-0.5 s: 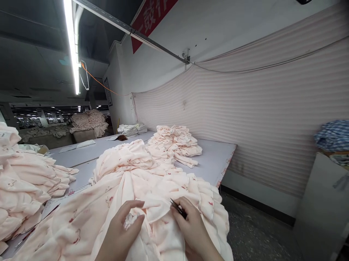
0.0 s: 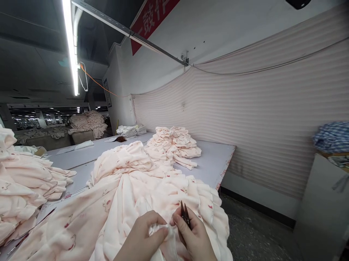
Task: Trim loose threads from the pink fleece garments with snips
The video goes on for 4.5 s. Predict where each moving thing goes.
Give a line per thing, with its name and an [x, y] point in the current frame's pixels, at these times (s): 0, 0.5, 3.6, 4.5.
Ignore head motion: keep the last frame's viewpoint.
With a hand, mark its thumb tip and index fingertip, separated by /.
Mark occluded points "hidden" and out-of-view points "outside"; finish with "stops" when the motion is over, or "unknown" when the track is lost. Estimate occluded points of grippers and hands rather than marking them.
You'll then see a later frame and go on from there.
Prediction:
black thread snips: [185, 216] hidden [154, 225] [215, 240]
pink fleece garment: [161, 232] [151, 231] outside [77, 260]
left hand: [165, 229]/[167, 232] [160, 227]/[160, 234] [132, 209]/[131, 208] [67, 227]/[78, 220]

